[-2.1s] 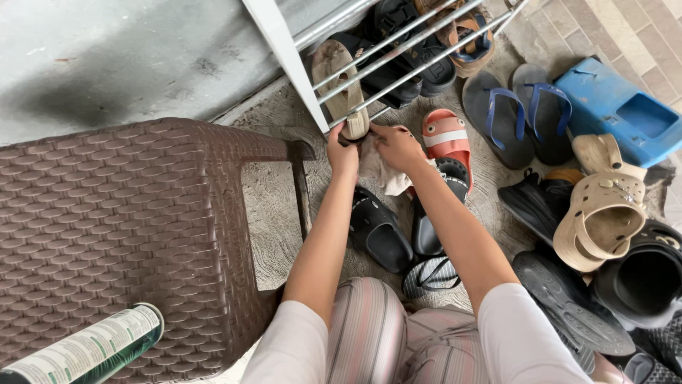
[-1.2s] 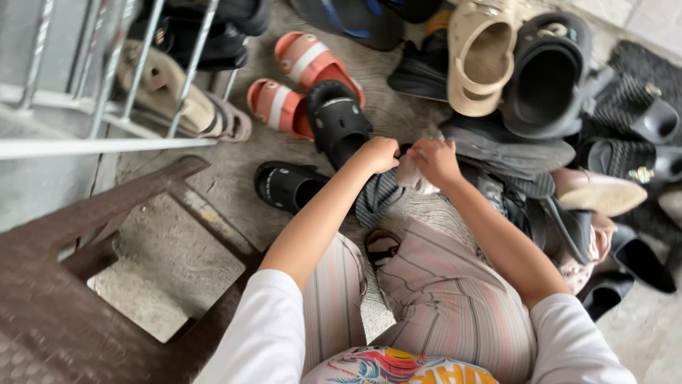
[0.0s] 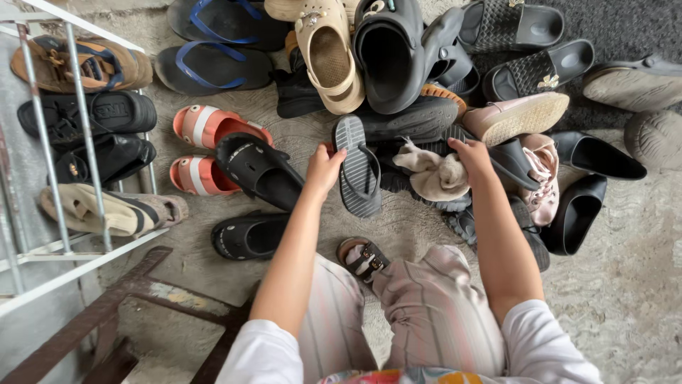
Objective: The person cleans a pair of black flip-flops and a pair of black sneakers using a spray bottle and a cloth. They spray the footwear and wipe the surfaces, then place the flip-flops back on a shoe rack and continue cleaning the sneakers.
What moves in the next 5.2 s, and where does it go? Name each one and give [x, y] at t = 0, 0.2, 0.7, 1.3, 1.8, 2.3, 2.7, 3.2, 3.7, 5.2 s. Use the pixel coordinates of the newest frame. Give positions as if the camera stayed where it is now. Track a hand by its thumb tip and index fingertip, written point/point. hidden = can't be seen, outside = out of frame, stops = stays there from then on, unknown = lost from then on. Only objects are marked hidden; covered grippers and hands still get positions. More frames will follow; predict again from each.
black striped flip-flop: [357, 166] [352, 148] [223, 294] outside outside outside outside outside outside hidden
black striped flip-flop: [426, 153] [425, 146] [400, 194] [168, 296] [150, 377] outside stops
beige cloth: [433, 173] [422, 181] [421, 348] outside outside outside outside stops
left hand: [345, 149]/[336, 149] [336, 151]/[329, 148] [210, 304]/[202, 297] outside outside outside outside outside outside outside
right hand: [451, 140]/[449, 147] [445, 151]/[443, 152] [450, 273]/[447, 270] outside outside outside outside outside outside unknown

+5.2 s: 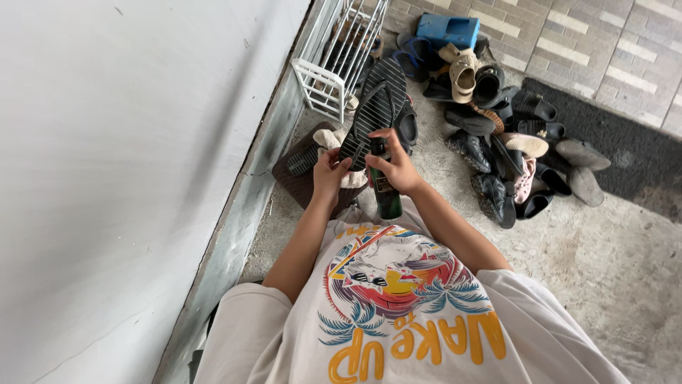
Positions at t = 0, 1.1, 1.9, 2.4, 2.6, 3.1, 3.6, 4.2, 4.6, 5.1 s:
black striped flip-flop: [375, 110] [384, 133] [308, 171] [311, 190] stops
black striped flip-flop: [303, 161] [303, 161] [303, 161] [303, 161] [303, 161] [318, 141] [288, 135] [325, 142] [332, 137] [336, 134]
green spray bottle: [384, 183] [434, 179] [369, 179] [334, 145] [339, 150] [350, 165] [336, 153] [345, 147] [348, 163] [358, 153]
left hand: [348, 158]/[343, 149] [361, 178]/[356, 169] [307, 198]/[304, 196] [287, 191]/[277, 182] [285, 161]/[276, 149] [286, 137]/[279, 131] [275, 141]/[268, 145] [308, 154]/[306, 157] [306, 152]/[310, 156] [306, 155]/[315, 153]
right hand: [367, 157]/[372, 133] [424, 150]/[433, 128] [356, 178]/[354, 147] [323, 148]/[319, 121] [324, 153]/[324, 131] [336, 162]/[341, 141] [320, 151]/[322, 120] [337, 132]/[346, 108] [338, 145]/[347, 120] [349, 135]/[358, 107]

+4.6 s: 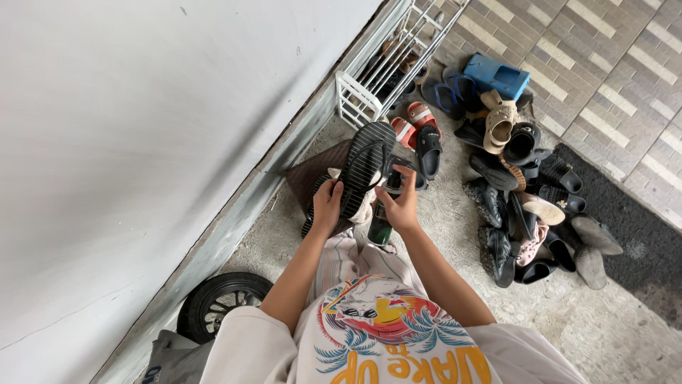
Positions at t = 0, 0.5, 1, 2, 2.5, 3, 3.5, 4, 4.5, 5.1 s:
black striped flip-flop: [364, 167] [371, 166] [379, 148] [378, 149] [363, 157] [315, 161] [312, 160] [330, 159] [376, 179] [412, 180]
beige cloth: [363, 205] [363, 205] [363, 205] [363, 205] [363, 205] [363, 205] [363, 205] [366, 193] [408, 189] [424, 191]
green spray bottle: [385, 211] [401, 208] [394, 227] [404, 221] [401, 201] [376, 138] [355, 126] [346, 149] stops
left hand: [340, 183]/[342, 187] [340, 187]/[349, 186] [362, 185]/[363, 176] [360, 184]/[360, 173] [343, 188]/[343, 178] [293, 175]/[295, 173] [301, 164]/[297, 172] [313, 166]/[313, 172] [352, 190]/[349, 186] [417, 224]/[400, 167]
right hand: [378, 189]/[395, 165] [395, 183]/[412, 158] [383, 201]/[398, 175] [391, 197]/[409, 170] [393, 177]/[411, 155] [368, 149]/[376, 130] [358, 143]/[361, 117] [371, 175]/[369, 167] [431, 168]/[437, 154] [441, 188]/[450, 178]

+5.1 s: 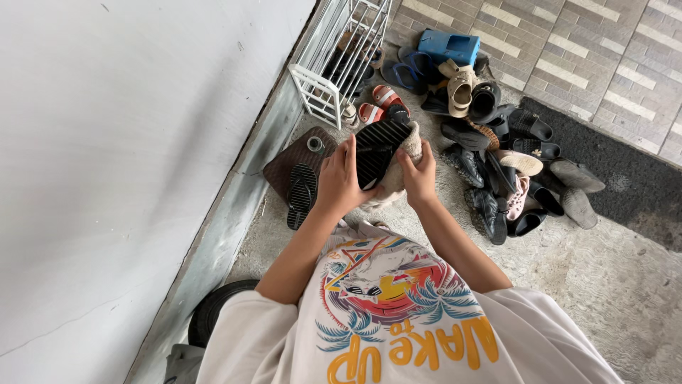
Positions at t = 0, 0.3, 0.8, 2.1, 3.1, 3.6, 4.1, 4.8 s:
black striped flip-flop: [377, 151] [369, 159] [359, 154] [368, 172] [359, 171] [361, 189] [366, 183] [365, 175]
beige cloth: [401, 165] [412, 147] [370, 170] [393, 140] [400, 133] [386, 158] [384, 159] [388, 178]
left hand: [381, 187]/[349, 134] [368, 166]/[349, 134] [351, 158]/[338, 137] [366, 168]/[352, 144] [352, 171]/[348, 155] [363, 183]/[368, 175] [364, 186]/[370, 178] [358, 180]/[361, 167]
right hand: [400, 150]/[407, 139] [412, 139]/[426, 120] [367, 178]/[366, 170] [393, 160]/[396, 144] [404, 143]/[415, 120] [382, 171]/[368, 164] [400, 167]/[384, 162] [390, 169]/[392, 152]

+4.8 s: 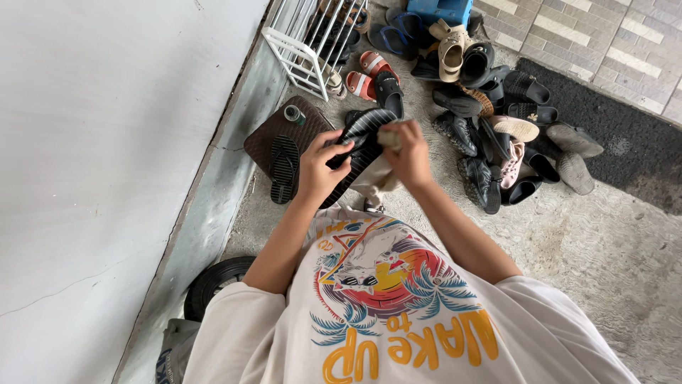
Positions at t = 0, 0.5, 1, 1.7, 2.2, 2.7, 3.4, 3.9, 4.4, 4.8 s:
black striped flip-flop: [356, 153] [353, 156] [361, 162] [360, 155] [350, 121] [339, 110] [341, 141] [357, 143] [355, 150] [346, 142]
beige cloth: [384, 158] [383, 153] [393, 149] [385, 130] [355, 159] [369, 132] [363, 153] [425, 146] [396, 136] [391, 145]
left hand: [349, 158]/[351, 144] [348, 161]/[349, 145] [365, 169]/[347, 133] [349, 146]/[339, 132] [337, 132]/[330, 124] [341, 138]/[339, 134] [313, 115]/[313, 130] [340, 134]/[336, 137] [337, 144]/[336, 147] [318, 138]/[324, 143]
right hand: [383, 146]/[385, 128] [390, 130]/[390, 115] [394, 136]/[397, 114] [385, 139]/[388, 119] [357, 163]/[364, 144] [365, 153]/[361, 138] [374, 168]/[362, 149] [376, 157]/[362, 146] [377, 162]/[365, 156] [387, 160]/[381, 151]

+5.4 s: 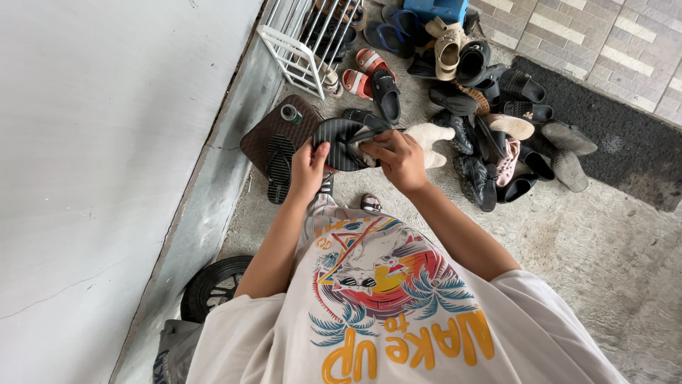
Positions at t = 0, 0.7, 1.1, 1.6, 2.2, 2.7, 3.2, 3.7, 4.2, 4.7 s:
black striped flip-flop: [350, 144] [352, 140] [346, 144] [350, 166] [385, 159] [364, 150] [359, 158] [357, 160] [328, 120] [325, 109]
beige cloth: [422, 143] [361, 150] [397, 134] [390, 148] [433, 103] [377, 144] [373, 129] [392, 121] [341, 166] [367, 148]
left hand: [327, 142]/[329, 145] [325, 142]/[327, 140] [313, 149]/[322, 145] [342, 164]/[317, 128] [376, 163]/[367, 155] [354, 153]/[347, 153] [348, 153]/[339, 155] [346, 157]/[341, 159] [317, 134]/[316, 132] [316, 129]/[317, 126]
right hand: [381, 153]/[364, 147] [375, 156]/[360, 147] [392, 136]/[402, 120] [384, 139]/[390, 126] [432, 97]/[435, 99] [387, 148]/[382, 133] [377, 147]/[374, 130] [392, 127]/[392, 110] [341, 178]/[338, 163] [335, 172]/[333, 154]

